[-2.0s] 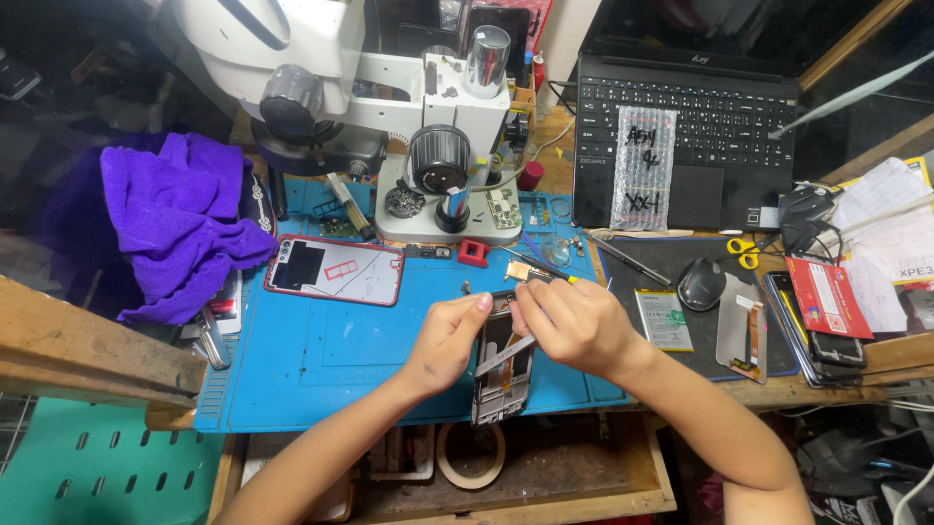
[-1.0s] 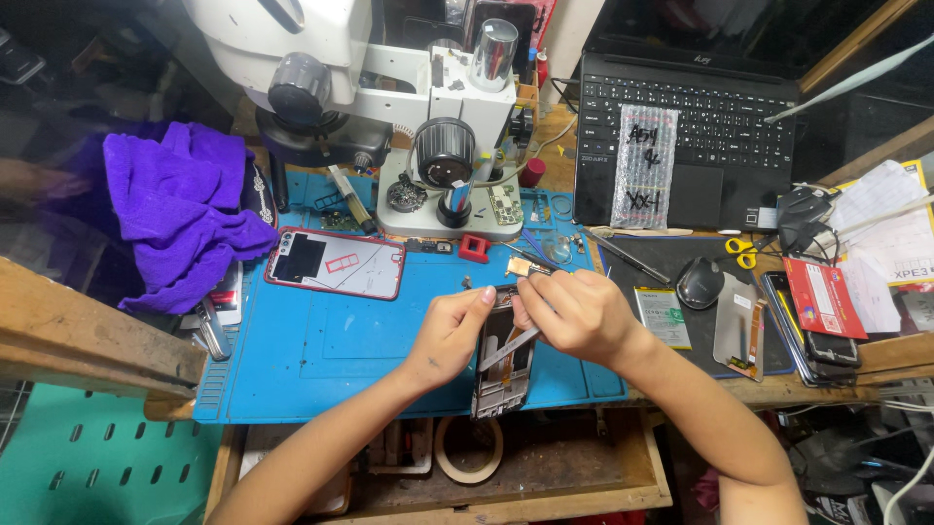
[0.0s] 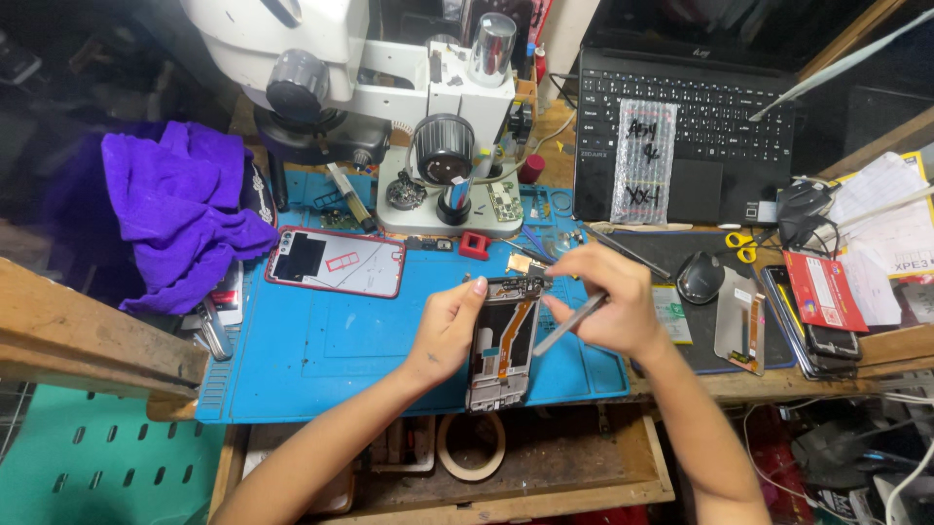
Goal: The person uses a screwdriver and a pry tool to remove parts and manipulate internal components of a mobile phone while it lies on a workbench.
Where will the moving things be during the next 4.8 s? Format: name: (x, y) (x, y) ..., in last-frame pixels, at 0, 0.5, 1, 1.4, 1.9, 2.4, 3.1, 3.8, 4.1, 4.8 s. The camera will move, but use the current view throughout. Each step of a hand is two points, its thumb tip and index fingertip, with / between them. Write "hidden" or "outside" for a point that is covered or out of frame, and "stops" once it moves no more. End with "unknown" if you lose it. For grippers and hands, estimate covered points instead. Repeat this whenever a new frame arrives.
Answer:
opened phone chassis with orange flex cable: (504, 344) (506, 346) (508, 351) (508, 354) (504, 360) stops
silver metal tweezers (pry tool): (576, 318) (555, 342) (548, 358) (545, 379) (538, 390) (672, 401) (639, 391) (637, 359) (636, 370) (625, 399)
left hand: (480, 281)/(496, 309) (488, 290)/(493, 316) (489, 292)/(480, 320) (512, 327)/(519, 305) (522, 329)/(516, 318) (527, 340)/(523, 324) (531, 351)/(524, 325) stops
right hand: (548, 298)/(552, 270) (538, 309)/(548, 295) (542, 311)/(548, 305) (547, 328)/(548, 317) (545, 341)/(540, 328) (658, 369)/(618, 328) (573, 364)/(577, 370) (562, 329)/(565, 352) (557, 335)/(563, 359) (550, 352)/(558, 369)

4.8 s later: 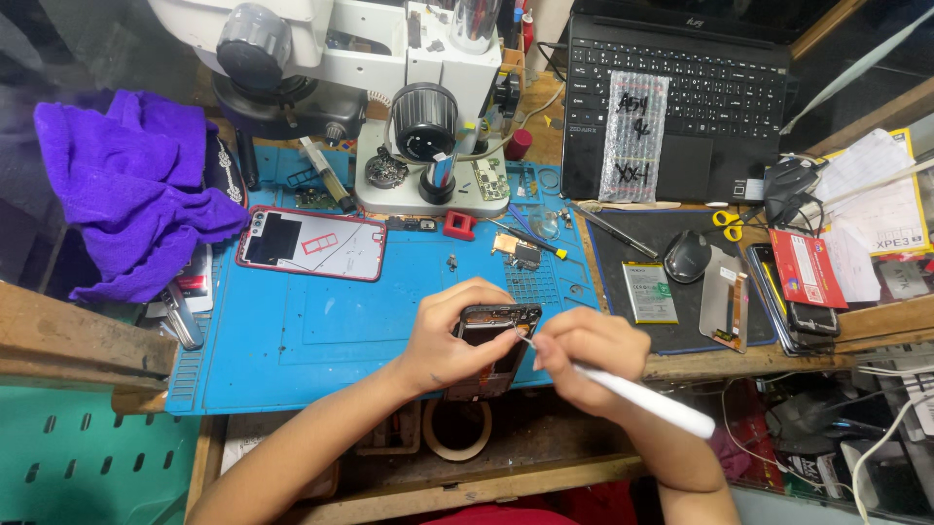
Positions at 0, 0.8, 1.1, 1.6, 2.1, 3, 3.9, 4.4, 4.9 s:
opened phone chassis with orange flex cable: (489, 351) (488, 349) (488, 349) (489, 349) (487, 347) (499, 409) (496, 393) (494, 382) (503, 382)
silver metal tweezers (pry tool): (616, 384) (582, 411) (576, 415) (574, 417) (605, 413) (744, 383) (647, 415) (654, 402) (652, 406)
left hand: (515, 335)/(510, 305) (514, 328)/(507, 303) (517, 329)/(506, 302) (516, 328)/(506, 300) (512, 323)/(509, 290) (522, 375)/(521, 323) (520, 359)/(518, 312) (519, 356)/(518, 312) (523, 349)/(518, 312)
right hand: (538, 336)/(547, 354) (513, 353)/(538, 363) (507, 348)/(529, 359) (507, 348)/(538, 366) (533, 357)/(558, 360) (673, 378)/(701, 341) (579, 381)/(603, 366) (572, 368)/(591, 349) (572, 362)/(601, 348)

